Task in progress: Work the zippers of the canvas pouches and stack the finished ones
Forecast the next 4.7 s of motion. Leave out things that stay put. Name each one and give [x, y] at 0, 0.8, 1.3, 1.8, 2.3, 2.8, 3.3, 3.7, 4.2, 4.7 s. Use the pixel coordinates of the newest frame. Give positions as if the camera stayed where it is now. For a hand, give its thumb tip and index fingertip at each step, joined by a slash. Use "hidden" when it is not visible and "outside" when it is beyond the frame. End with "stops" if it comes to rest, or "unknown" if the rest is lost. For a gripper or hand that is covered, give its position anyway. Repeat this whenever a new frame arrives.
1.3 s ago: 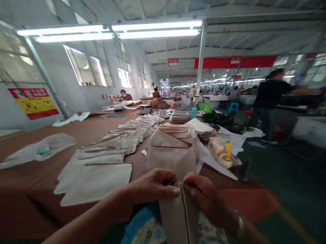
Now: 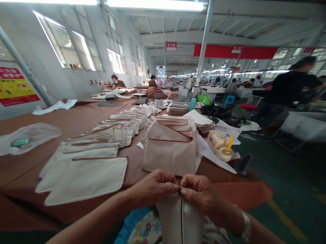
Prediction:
beige canvas pouch with brown zipper: [181, 220] [181, 229] [185, 232] [188, 233] [185, 225] [177, 224] [175, 224] [177, 225] [184, 226] [185, 229]
left hand: [183, 189]/[176, 198] [185, 200]/[175, 209] [189, 209]/[177, 212] [192, 210]/[178, 211] [174, 197]/[159, 199] [158, 198]/[149, 197] [172, 206]/[171, 197] [185, 208]/[183, 202] [188, 199]/[184, 205] [195, 205]/[184, 205]
right hand: [180, 191]/[184, 196] [189, 205]/[184, 213] [189, 200]/[196, 216] [193, 195]/[199, 215] [202, 183]/[199, 199] [205, 202]/[204, 198] [190, 209]/[197, 203] [186, 195]/[189, 200] [187, 192]/[188, 199] [189, 200]/[191, 203]

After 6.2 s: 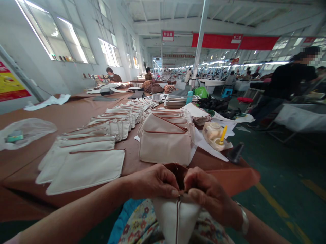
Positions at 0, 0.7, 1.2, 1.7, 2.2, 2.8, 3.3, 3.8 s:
beige canvas pouch with brown zipper: [177, 213] [177, 211] [177, 209] [179, 213] [180, 218] [176, 204] [152, 160] [189, 104]
left hand: [183, 197]/[178, 202] [183, 193]/[172, 193] [177, 190]/[173, 194] [183, 194]/[177, 200] [181, 192]/[178, 200] [183, 179]/[169, 189] unknown
right hand: [189, 191]/[188, 190] [189, 176]/[192, 196] [186, 178]/[190, 193] [182, 189]/[192, 199] [183, 198]/[189, 208] [186, 180]/[182, 183] [172, 137]/[167, 140] [200, 96]/[201, 96]

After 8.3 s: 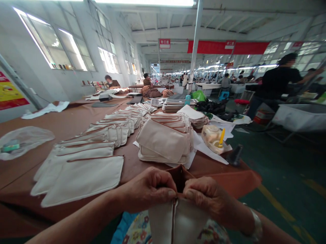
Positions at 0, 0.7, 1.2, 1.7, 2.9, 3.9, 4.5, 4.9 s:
beige canvas pouch with brown zipper: [176, 218] [178, 215] [177, 224] [178, 227] [163, 192] [166, 209] [179, 216] [182, 216]
left hand: [179, 196]/[175, 202] [174, 179]/[175, 196] [172, 202]/[174, 203] [185, 198]/[178, 209] [159, 193]/[159, 188] [176, 190]/[172, 191] [182, 191]/[178, 200] [173, 195]/[175, 202]
right hand: [186, 194]/[196, 210] [183, 192]/[192, 204] [183, 196]/[191, 207] [183, 197]/[192, 207] [185, 190]/[177, 184] [180, 179]/[180, 189] [177, 191]/[184, 189] [185, 192]/[186, 194]

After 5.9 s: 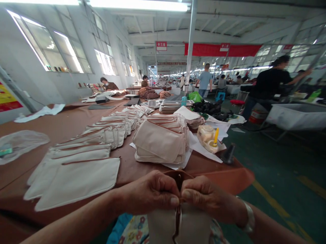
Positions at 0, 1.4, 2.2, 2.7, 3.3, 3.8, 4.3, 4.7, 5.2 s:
beige canvas pouch with brown zipper: [178, 220] [175, 99] [184, 113] stops
beige canvas pouch with brown zipper: [158, 140] [158, 140] [153, 134] [150, 149] [144, 186] outside outside [156, 238] [158, 217]
left hand: [182, 205]/[174, 210] [157, 141]/[157, 133] [174, 134]/[177, 133] unknown
right hand: [184, 193]/[196, 207] [192, 89]/[190, 91] [175, 117]/[172, 118] [165, 133]/[160, 129] [137, 186]/[141, 177] outside/[147, 227] [140, 231]/[147, 234] [154, 208]/[153, 211] [163, 189]/[160, 194]

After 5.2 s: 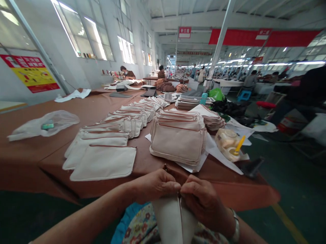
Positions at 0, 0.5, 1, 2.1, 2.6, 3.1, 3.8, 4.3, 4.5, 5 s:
beige canvas pouch with brown zipper: [175, 218] [183, 200] [182, 196] [184, 198] [184, 199] [179, 197] [183, 199] [183, 203] [183, 205] [184, 202]
left hand: [184, 188]/[168, 195] [187, 179]/[175, 182] [187, 175]/[173, 179] [189, 174]/[176, 178] [186, 177]/[174, 179] [189, 167]/[177, 174] [176, 174]/[176, 177] [175, 177]/[176, 179] [175, 176]/[178, 177] [180, 173]/[181, 175]
right hand: [185, 195]/[182, 199] [194, 169]/[191, 183] [194, 169]/[196, 184] [193, 181]/[191, 185] [192, 171]/[202, 188] [190, 168]/[192, 180] [186, 173]/[184, 183] [185, 184]/[187, 191] [189, 189]/[196, 191] [185, 181]/[190, 188]

